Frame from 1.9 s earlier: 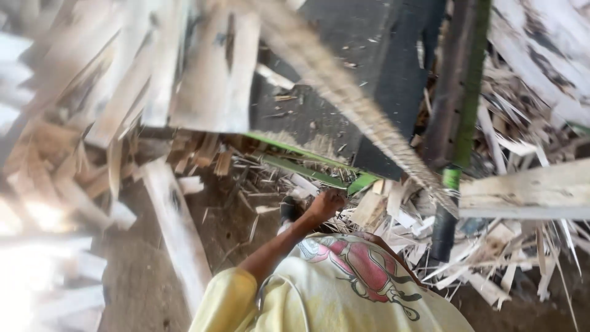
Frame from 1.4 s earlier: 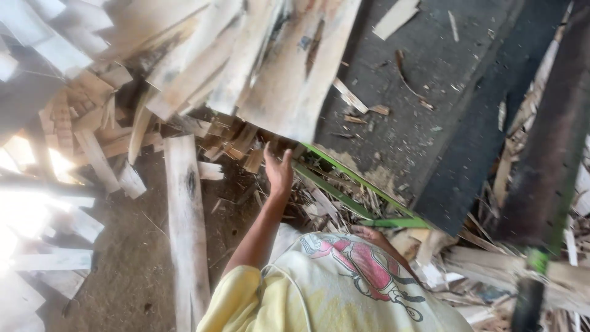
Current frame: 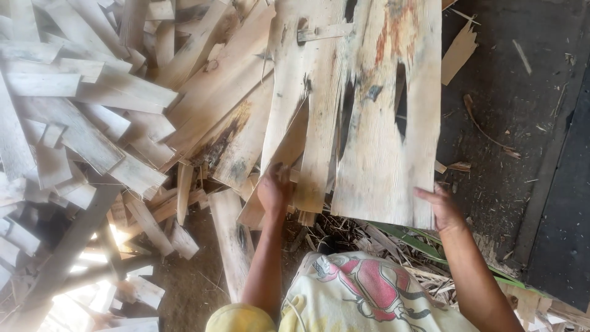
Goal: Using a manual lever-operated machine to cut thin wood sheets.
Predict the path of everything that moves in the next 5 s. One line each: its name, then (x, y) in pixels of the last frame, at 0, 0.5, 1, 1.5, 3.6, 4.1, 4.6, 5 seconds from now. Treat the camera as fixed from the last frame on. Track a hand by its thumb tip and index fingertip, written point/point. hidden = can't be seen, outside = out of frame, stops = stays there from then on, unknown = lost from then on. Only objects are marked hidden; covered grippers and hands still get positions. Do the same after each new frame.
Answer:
wide wood veneer sheet with knot holes: (355, 97) (350, 115) (348, 117) (355, 118) (534, 198) (426, 119) (445, 132) (451, 156)
dark bark strip: hidden hidden hidden hidden hidden (430, 169) (442, 182) (448, 216)
left hand: (287, 166)/(281, 162) (269, 180)/(268, 178) (274, 195)/(273, 196) (279, 195)/(279, 202) (418, 137)/(444, 132) (331, 170)/(331, 171) (359, 177)/(351, 166) (375, 185)/(378, 176)
right hand: (415, 187)/(417, 173) (403, 195)/(419, 181) (337, 202)/(346, 191) (329, 196)/(336, 179) (518, 114)/(555, 123) (428, 212)/(452, 204) (466, 261)/(477, 262) (480, 305)/(478, 295)

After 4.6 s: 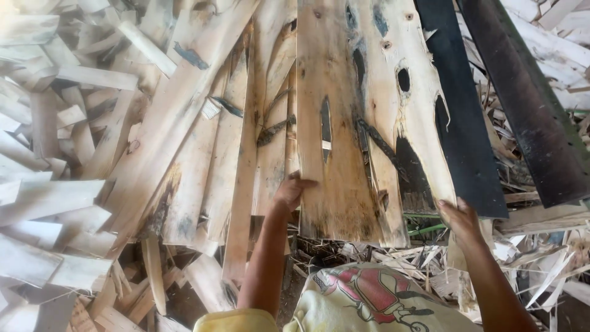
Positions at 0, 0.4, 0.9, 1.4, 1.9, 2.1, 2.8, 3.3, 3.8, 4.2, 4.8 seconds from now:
wide wood veneer sheet with knot holes: (364, 106) (386, 124) (431, 124) (438, 129) (446, 125) (431, 135) (423, 136) (438, 143) (426, 144) (428, 145) (420, 148)
green cutter lever with blade and black handle: (530, 101) (530, 101) (530, 101) (528, 132) (551, 127) (551, 129) (537, 128) (521, 148) stops
dark bark strip: (382, 148) (403, 172) (465, 197) (470, 186) (487, 167) (477, 177) (465, 172) (486, 171) (466, 156) (466, 155) (468, 177)
left hand: (312, 180)/(305, 173) (329, 179)/(329, 170) (373, 206)/(369, 195) (390, 236)/(375, 210) (414, 217)/(399, 196) (403, 229)/(397, 222) (390, 222)/(387, 219) (405, 229)/(405, 218) (406, 219)/(401, 207) (422, 221)/(412, 203) (408, 232)/(396, 211)
right hand: (437, 202)/(451, 198) (473, 233)/(470, 226) (532, 257)/(528, 251) (557, 245)/(557, 237) (585, 251)/(584, 232) (586, 250)/(580, 226) (571, 243)/(566, 219) (573, 233)/(534, 221) (511, 242)/(490, 237) (509, 241)/(492, 238) (497, 257)/(494, 253)

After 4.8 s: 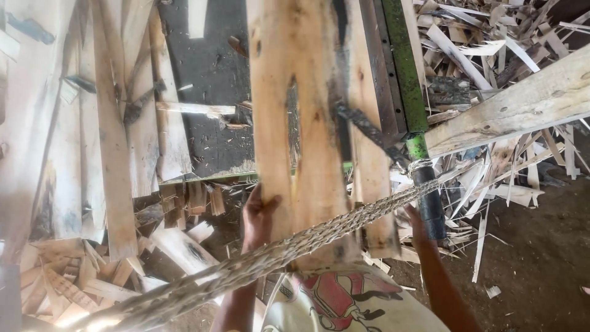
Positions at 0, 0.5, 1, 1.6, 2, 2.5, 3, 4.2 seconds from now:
wide wood veneer sheet with knot holes: (318, 101) (300, 108) (296, 108) (285, 114) (288, 111) (294, 98) (289, 105) (295, 99)
dark bark strip: (369, 129) (338, 143) (328, 137) (318, 122) (316, 125) (318, 90) (322, 53) hidden
left hand: (281, 199)/(273, 178) (260, 204)/(254, 193) (248, 204)/(238, 182) (241, 196)/(237, 187) (252, 201)/(246, 199) (262, 203)/(255, 199) (268, 208)/(262, 198) (233, 156)/(229, 148)
right hand: (408, 204)/(414, 199) (399, 204)/(401, 205) (399, 200)/(399, 200) (340, 164)/(352, 147) (331, 134)/(329, 144) (342, 158)/(342, 159) (313, 83)/(319, 95) (347, 205)/(364, 180)

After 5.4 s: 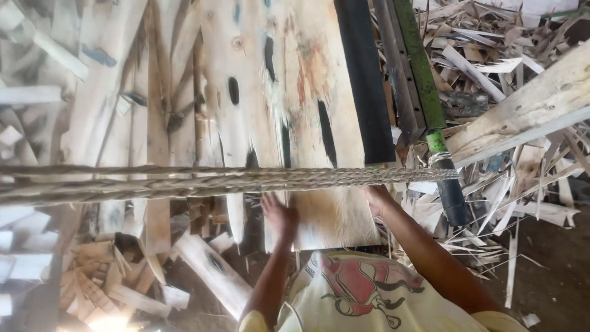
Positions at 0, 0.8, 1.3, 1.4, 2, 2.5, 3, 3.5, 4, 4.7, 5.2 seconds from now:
wide wood veneer sheet with knot holes: (281, 111) (294, 114) (303, 113) (306, 111) (304, 108) (305, 114) (303, 118) (303, 121) (320, 118) (314, 102) (311, 85)
green cutter lever with blade and black handle: (424, 92) (424, 92) (424, 92) (424, 92) (408, 97) (405, 86) (411, 100) (403, 92) (401, 89) (403, 91) (397, 89)
left hand: (293, 194)/(274, 190) (320, 196)/(314, 186) (326, 184)/(322, 174) (330, 182)/(324, 172) (332, 169)/(324, 157) (332, 177)/(327, 168) (330, 181)/(318, 168) (332, 195)/(324, 178) (339, 200)/(332, 188) (336, 181)/(329, 165) (326, 157)/(323, 142)
right hand: (355, 179)/(355, 177) (379, 174)/(383, 181) (394, 176)/(391, 177) (396, 181)/(396, 177) (429, 198)/(428, 177) (426, 200)/(427, 173) (425, 197)/(425, 171) (426, 193)/(426, 170) (419, 187)/(421, 169) (413, 192)/(416, 170) (402, 203)/(414, 172)

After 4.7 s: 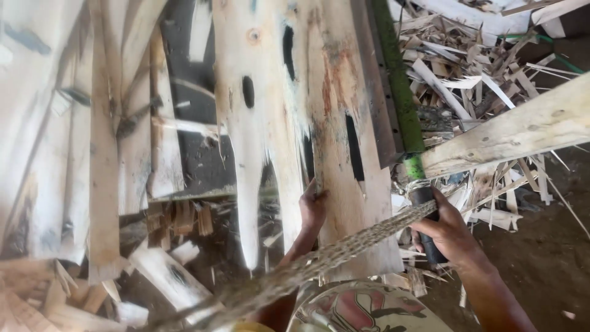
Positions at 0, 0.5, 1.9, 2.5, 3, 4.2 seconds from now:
wide wood veneer sheet with knot holes: (300, 111) (290, 91) (297, 95) (300, 126) (299, 129) (280, 80)
green cutter lever with blade and black handle: (403, 111) (425, 111) (402, 118) (391, 127) (389, 134) (394, 88)
left hand: (323, 197)/(316, 180) (313, 171)/(309, 154) (322, 156)/(312, 142) (323, 157)/(313, 143) (319, 156)/(307, 140) (333, 156)/(312, 136)
right hand: (412, 225)/(413, 197) (400, 236)/(411, 199) (408, 230)/(415, 198) (413, 215)/(421, 193) (405, 218)/(411, 196) (371, 197)/(379, 188)

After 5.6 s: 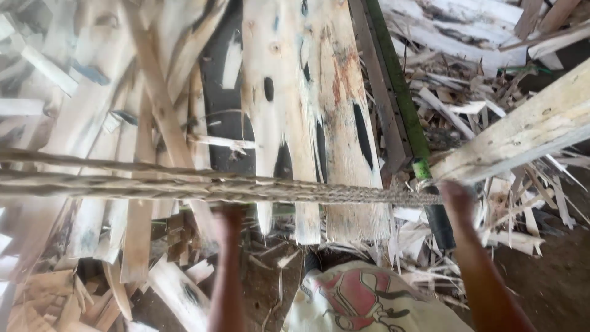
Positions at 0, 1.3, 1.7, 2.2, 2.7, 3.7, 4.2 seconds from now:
wide wood veneer sheet with knot holes: (309, 106) (305, 112) (315, 119) (305, 110) (306, 114) (317, 111) (306, 125)
green cutter lever with blade and black handle: (404, 111) (400, 109) (396, 110) (379, 104) (380, 102) (382, 119) (387, 115)
left hand: (238, 203)/(242, 211) (300, 201)/(301, 202) (299, 191)/(299, 190) (296, 191)/(295, 188) (301, 198)/(299, 191) (315, 187)/(313, 187) (315, 184)/(317, 183)
right hand: (437, 190)/(438, 186) (412, 214)/(419, 182) (404, 217)/(411, 185) (384, 218)/(395, 184) (385, 214)/(399, 180) (389, 219)/(405, 193) (403, 211)/(409, 189)

